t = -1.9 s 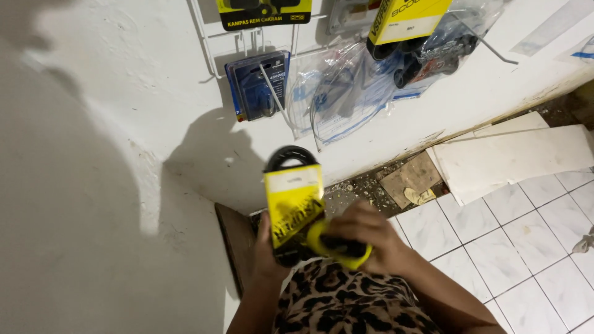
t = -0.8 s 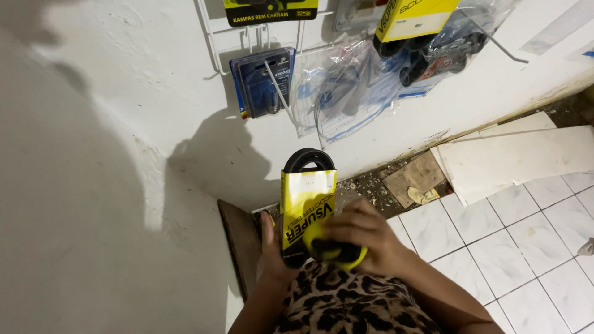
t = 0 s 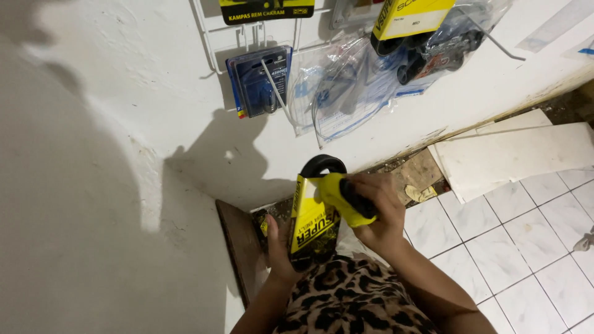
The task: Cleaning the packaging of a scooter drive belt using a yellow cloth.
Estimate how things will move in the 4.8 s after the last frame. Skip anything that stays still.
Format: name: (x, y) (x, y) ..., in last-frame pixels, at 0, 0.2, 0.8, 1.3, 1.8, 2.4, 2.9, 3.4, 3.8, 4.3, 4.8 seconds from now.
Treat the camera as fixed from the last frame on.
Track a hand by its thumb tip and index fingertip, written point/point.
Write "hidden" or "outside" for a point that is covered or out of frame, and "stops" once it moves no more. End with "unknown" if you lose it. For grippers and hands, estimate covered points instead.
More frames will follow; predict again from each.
scooter belt in yellow and black sleeve: (316, 213) (314, 208) (313, 205) (320, 205) (323, 206) (321, 207) (321, 207) (320, 208) (327, 226) (326, 222) (320, 218)
yellow cloth with black edge: (345, 199) (325, 258) (319, 273) (318, 275) (321, 261) (317, 277) (313, 284) (318, 269) (350, 203) (351, 209) (357, 204)
left hand: (266, 218)/(306, 210) (264, 217)/(308, 212) (278, 212)/(307, 214) (294, 211)/(318, 209) (293, 214)/(321, 214) (296, 213)/(322, 213) (294, 219)/(308, 208) (296, 221)/(311, 211) (305, 222)/(329, 214) (302, 222)/(326, 217) (292, 223)/(313, 228)
right hand: (340, 207)/(349, 186) (316, 267)/(318, 246) (325, 280)/(309, 259) (321, 286)/(303, 261) (313, 266)/(309, 245) (319, 288)/(308, 264) (319, 298)/(307, 270) (309, 271)/(308, 257) (333, 215)/(350, 195) (334, 212)/(352, 207) (343, 212)/(357, 192)

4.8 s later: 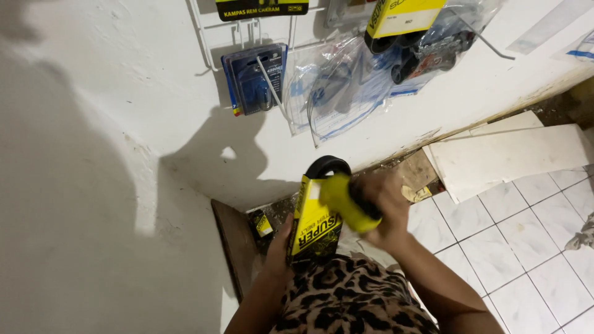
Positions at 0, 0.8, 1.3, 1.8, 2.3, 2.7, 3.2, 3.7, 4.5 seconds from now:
scooter belt in yellow and black sleeve: (315, 216) (305, 211) (313, 215) (279, 200) (288, 202) (286, 193) (279, 189) (292, 183) (306, 193)
yellow cloth with black edge: (351, 202) (352, 213) (363, 192) (335, 253) (335, 241) (328, 221) (327, 221) (332, 234) (333, 255)
left hand: (287, 221)/(308, 227) (272, 218)/(286, 214) (285, 229)/(302, 227) (274, 220)/(282, 209) (272, 220)/(292, 206) (259, 214)/(290, 199) (267, 213)/(292, 192) (273, 211)/(308, 176) (312, 232)/(299, 210)
right hand: (337, 210)/(351, 190) (335, 228)/(346, 200) (360, 198)/(363, 180) (327, 267)/(324, 244) (326, 256)/(322, 233) (324, 222)/(321, 209) (317, 228)/(321, 208) (323, 244)/(330, 225) (325, 262)/(328, 243)

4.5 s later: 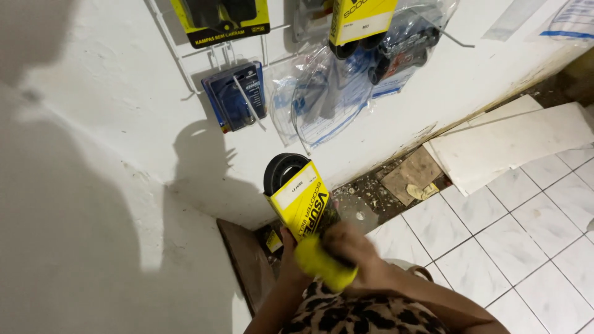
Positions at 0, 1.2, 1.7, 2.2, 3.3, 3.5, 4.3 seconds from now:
scooter belt in yellow and black sleeve: (301, 204) (313, 215) (317, 204) (323, 223) (332, 208) (338, 235) (334, 237)
yellow cloth with black edge: (326, 262) (341, 218) (317, 239) (347, 202) (327, 243) (373, 189) (370, 206)
left hand: (310, 242)/(296, 221) (321, 248)/(307, 227) (315, 247)/(319, 233) (304, 243)/(311, 234) (319, 248)/(323, 235) (320, 248)/(334, 242) (314, 250)/(322, 239)
right hand: (318, 269)/(320, 250) (328, 224)/(350, 209) (300, 248)/(309, 226) (333, 205)/(362, 185) (312, 256)/(326, 226) (355, 196)/(380, 169) (349, 207)/(383, 179)

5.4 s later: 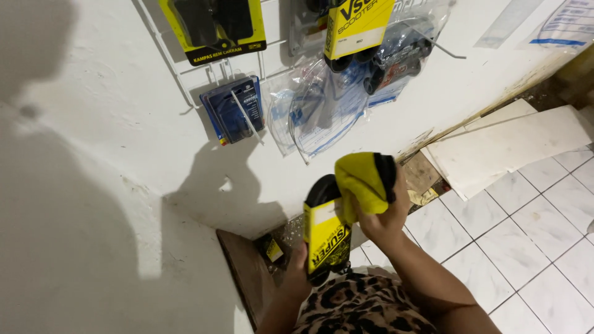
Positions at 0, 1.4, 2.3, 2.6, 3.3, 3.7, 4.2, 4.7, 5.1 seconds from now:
scooter belt in yellow and black sleeve: (327, 232) (303, 208) (311, 214) (311, 221) (299, 216) (301, 218) (314, 231) (329, 237) (336, 255)
yellow cloth with black edge: (364, 185) (327, 259) (330, 275) (348, 228) (331, 259) (327, 274) (373, 210) (380, 182) (364, 188)
left hand: (302, 246)/(323, 245) (291, 226)/(283, 203) (300, 231)/(291, 209) (301, 234)/(292, 209) (291, 230)/(286, 212) (292, 233)/(287, 214) (302, 244)/(291, 217) (315, 253)/(303, 218) (323, 264)/(314, 230)
right hand: (351, 189)/(364, 169) (321, 267)/(322, 246) (318, 273)/(326, 258) (332, 235)/(353, 219) (321, 257)/(330, 244) (313, 275)/(318, 261) (364, 208)/(383, 176) (371, 203)/(372, 190) (368, 205)/(360, 191)

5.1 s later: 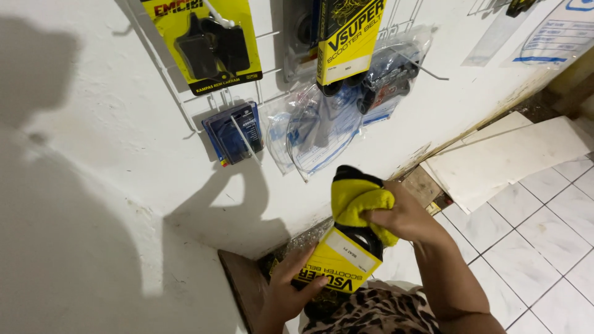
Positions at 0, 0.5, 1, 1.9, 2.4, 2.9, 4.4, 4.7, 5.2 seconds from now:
scooter belt in yellow and black sleeve: (338, 269) (343, 278) (331, 269) (315, 252) (302, 242) (316, 249) (304, 252) (311, 255) (340, 277)
yellow cloth with black edge: (362, 202) (348, 219) (368, 206) (365, 197) (359, 212) (373, 210) stops
left hand: (325, 279)/(316, 245) (330, 288)/(325, 250) (314, 275)/(309, 249) (298, 261)/(290, 236) (286, 255)/(274, 232) (301, 262)/(291, 237) (284, 265)/(277, 240) (293, 269)/(283, 244) (320, 284)/(314, 257)
right hand: (367, 218)/(358, 205) (360, 232)/(348, 227) (378, 223)/(364, 212) (364, 214)/(359, 201) (355, 230)/(351, 219) (366, 226)/(362, 214) (375, 231)/(356, 189) (367, 233)/(363, 216) (374, 230)/(367, 219)

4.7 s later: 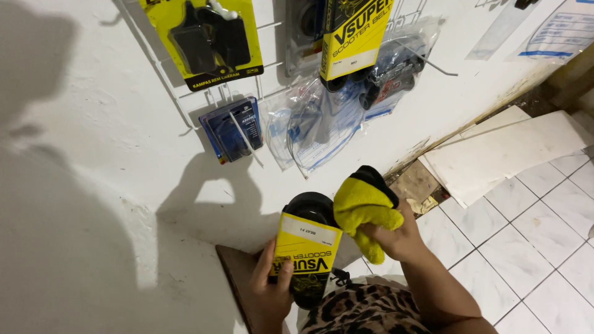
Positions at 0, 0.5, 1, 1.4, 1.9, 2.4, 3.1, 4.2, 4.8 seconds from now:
scooter belt in yellow and black sleeve: (307, 250) (337, 273) (353, 288) (336, 276) (320, 260) (305, 250) (307, 241) (315, 242) (310, 238)
yellow cloth with black edge: (367, 208) (368, 209) (355, 231) (372, 213) (378, 207) (362, 215) (337, 231) stops
left hand: (289, 266)/(279, 241) (316, 280)/(310, 254) (331, 290)/(330, 265) (314, 280)/(311, 256) (298, 268)/(291, 246) (285, 264)/(280, 238) (292, 252)/(289, 233) (299, 247)/(304, 231) (293, 247)/(297, 231)
right hand: (364, 229)/(360, 212) (371, 226)/(364, 215) (364, 242)/(358, 242) (380, 230)/(371, 228) (374, 225)/(369, 208) (357, 231)/(354, 219) (316, 240)/(316, 230) (323, 237)/(332, 214) (321, 239)/(329, 212)

